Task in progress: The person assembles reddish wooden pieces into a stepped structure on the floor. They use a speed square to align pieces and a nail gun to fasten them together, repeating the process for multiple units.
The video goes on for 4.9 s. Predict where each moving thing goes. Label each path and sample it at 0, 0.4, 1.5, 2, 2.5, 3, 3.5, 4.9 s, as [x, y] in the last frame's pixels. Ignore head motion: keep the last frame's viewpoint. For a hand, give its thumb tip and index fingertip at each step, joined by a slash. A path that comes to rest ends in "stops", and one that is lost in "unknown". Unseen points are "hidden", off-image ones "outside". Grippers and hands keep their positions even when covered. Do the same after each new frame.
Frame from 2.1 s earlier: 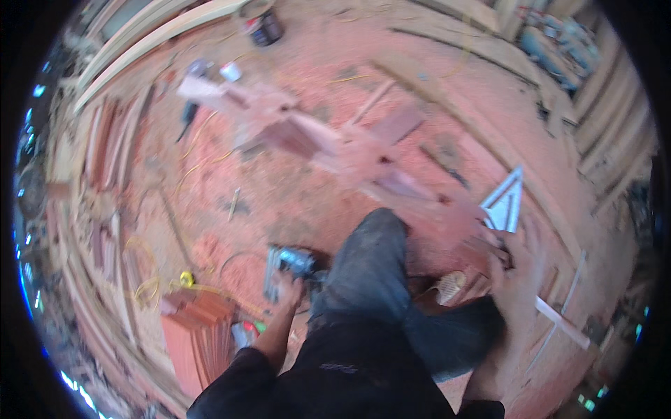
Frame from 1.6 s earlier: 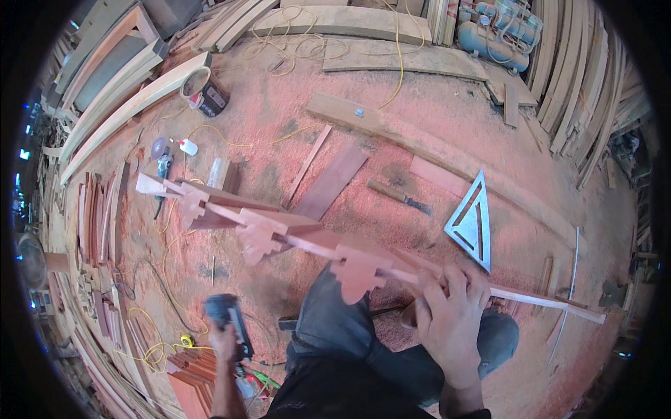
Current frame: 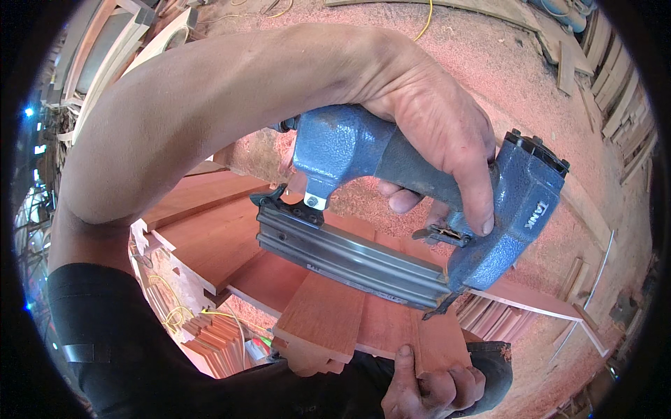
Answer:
blue pneumatic nail gun: [417, 201] [412, 199] [397, 189] [394, 192] [411, 157] [101, 281] [259, 280] [262, 294]
left hand: [502, 242]/[462, 228] [485, 234]/[442, 222] [458, 209]/[436, 200] [446, 210]/[414, 200] [414, 166]/[407, 143] [106, 300]/[94, 282] [272, 284]/[250, 266] [374, 349]/[342, 302]
right hand: [400, 354]/[401, 357] [405, 366]/[402, 354] [404, 365]/[404, 354] [403, 355]/[399, 354] [400, 360]/[409, 345] [405, 348]/[428, 326] [448, 300]/[455, 271] [475, 318]/[477, 315]

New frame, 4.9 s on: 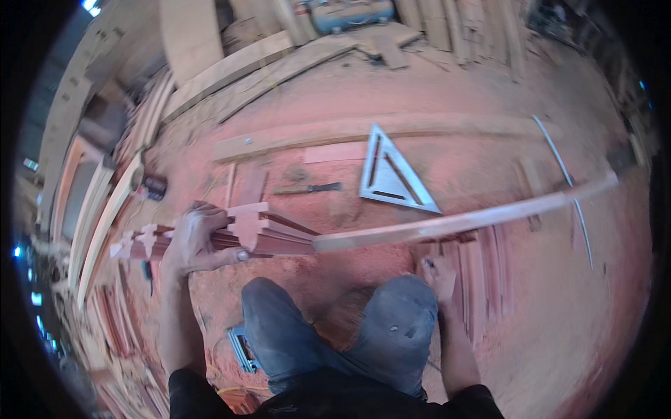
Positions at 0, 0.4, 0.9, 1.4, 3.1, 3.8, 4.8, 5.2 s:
long reddish wooden board: [254, 186] [254, 186] [254, 186] [273, 183] hidden hidden hidden hidden
left hand: [245, 260]/[218, 233] [231, 226]/[220, 211] [218, 229]/[223, 214] [247, 220]/[242, 201] [218, 397]/[219, 397] [213, 403]/[211, 402] [268, 271]/[259, 262] [209, 293]/[211, 297]
right hand: [423, 266]/[425, 264] [296, 196]/[298, 192] [270, 190]/[270, 177] [258, 190]/[257, 189] [345, 157]/[344, 130] [347, 183]/[353, 133] [315, 183]/[324, 143] [320, 195]/[326, 147]

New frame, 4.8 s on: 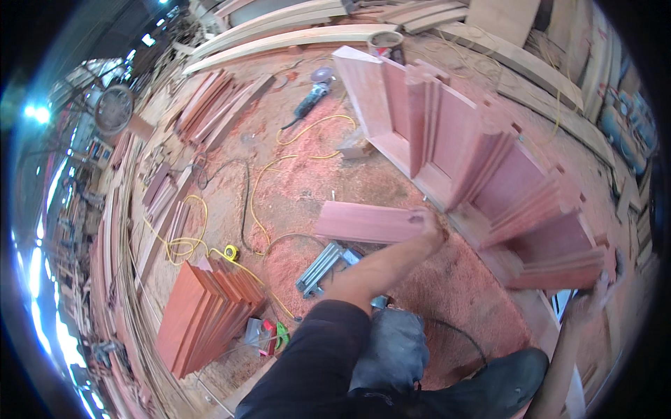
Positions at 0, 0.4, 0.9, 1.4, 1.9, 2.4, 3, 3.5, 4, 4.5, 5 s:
reddish wooden panel: [369, 223] [383, 228] [383, 228] [375, 227] [377, 220] [407, 246] [376, 221] [492, 294] [608, 300] [611, 297] [599, 295]
small stack of reddish wooden panels: [367, 230] [382, 232] [382, 232] [372, 231] [374, 227] [397, 251] [367, 226] [356, 219] stops
reddish wooden panel: hidden hidden hidden hidden hidden [432, 262] [455, 307] stops
left hand: [425, 243]/[424, 227] [343, 193]/[338, 196] [336, 168]/[327, 171] [388, 257]/[402, 219] [375, 239]/[396, 204] [406, 271]/[433, 232] [393, 244]/[401, 210] [475, 301]/[507, 239] [634, 239]/[626, 225] [609, 262]/[597, 244] [607, 260]/[607, 227]
right hand: [607, 272]/[618, 250] [604, 283]/[617, 254] [598, 291]/[614, 267] [613, 289]/[618, 259] [600, 267]/[614, 246] [601, 271]/[603, 241] [594, 261]/[601, 236] [620, 287]/[605, 236] [614, 276]/[592, 245] [621, 270]/[611, 256] [588, 285]/[584, 277]

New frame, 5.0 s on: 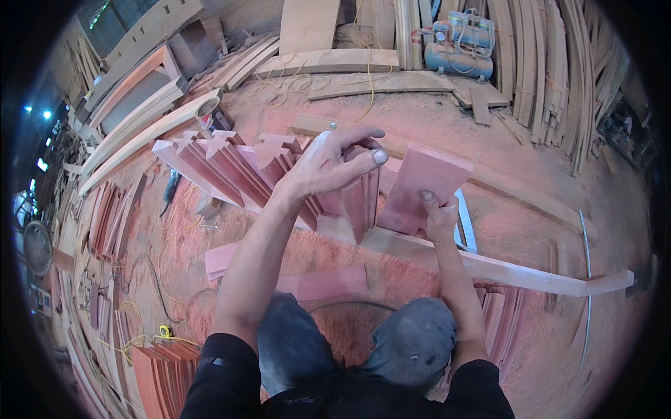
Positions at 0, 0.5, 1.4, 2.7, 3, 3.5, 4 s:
reddish wooden panel: [421, 191] [404, 200] [388, 209] [405, 202] [413, 200] [423, 225] [383, 226]
left hand: [379, 158]/[377, 136] [381, 169]/[378, 155] [385, 189]/[389, 170] [380, 198]/[372, 193] [383, 197]/[377, 195] [388, 198]/[378, 191] [382, 203]/[380, 191]
right hand: [421, 192]/[417, 189] [399, 203]/[398, 195] [385, 216]/[379, 210] unknown

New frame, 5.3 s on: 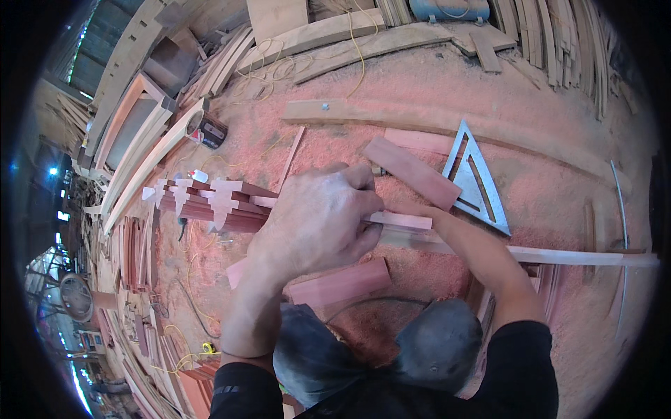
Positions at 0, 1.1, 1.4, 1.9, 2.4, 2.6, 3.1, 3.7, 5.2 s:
reddish wooden panel: [398, 221] [450, 213] [440, 214] [446, 211] [451, 211] [450, 211] [433, 212] [402, 214] [348, 286]
left hand: [373, 229]/[368, 210] [382, 219]/[381, 209] [380, 222]/[373, 208] [380, 222]/[369, 211] [380, 221]/[369, 210] [382, 223]/[371, 211] [383, 216]/[370, 205] [354, 235]/[359, 160] [389, 243]/[382, 246]
right hand: [385, 210]/[379, 214] [415, 245]/[412, 221] [411, 242]/[406, 217] [422, 237]/[410, 219] [426, 237]/[414, 221] [424, 236]/[413, 219] [416, 243]/[412, 217] [415, 243]/[417, 228] [410, 254]/[406, 244]

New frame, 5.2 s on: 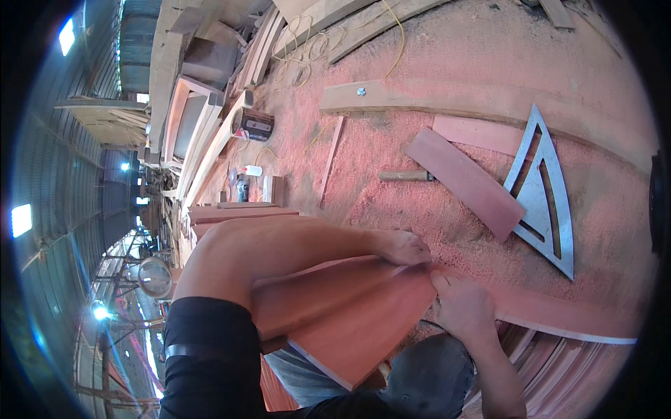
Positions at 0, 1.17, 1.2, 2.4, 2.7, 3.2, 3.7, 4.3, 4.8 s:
blue pneumatic nail gun: [286, 319] [286, 319] [286, 319] [286, 319] [286, 319] [317, 307] [291, 311] [94, 196] [359, 222]
reddish wooden panel: [362, 325] [368, 329] [367, 326] [447, 255] [507, 224] [526, 204] [464, 232] [411, 317] [391, 353]
left hand: [428, 268]/[425, 264] [444, 243]/[425, 253] [445, 240]/[424, 254] [158, 252]/[168, 169] [284, 308]/[282, 299] [338, 318]/[323, 305] [299, 319]/[291, 308] [97, 213]/[94, 200] [406, 222]/[390, 214]
right hand: [440, 297]/[439, 283] [435, 301]/[440, 281] [435, 300]/[440, 280] [450, 280]/[455, 259] [471, 271]/[473, 242] [481, 262]/[494, 232] [443, 276]/[450, 249] [441, 300]/[442, 278] [444, 313]/[439, 289]

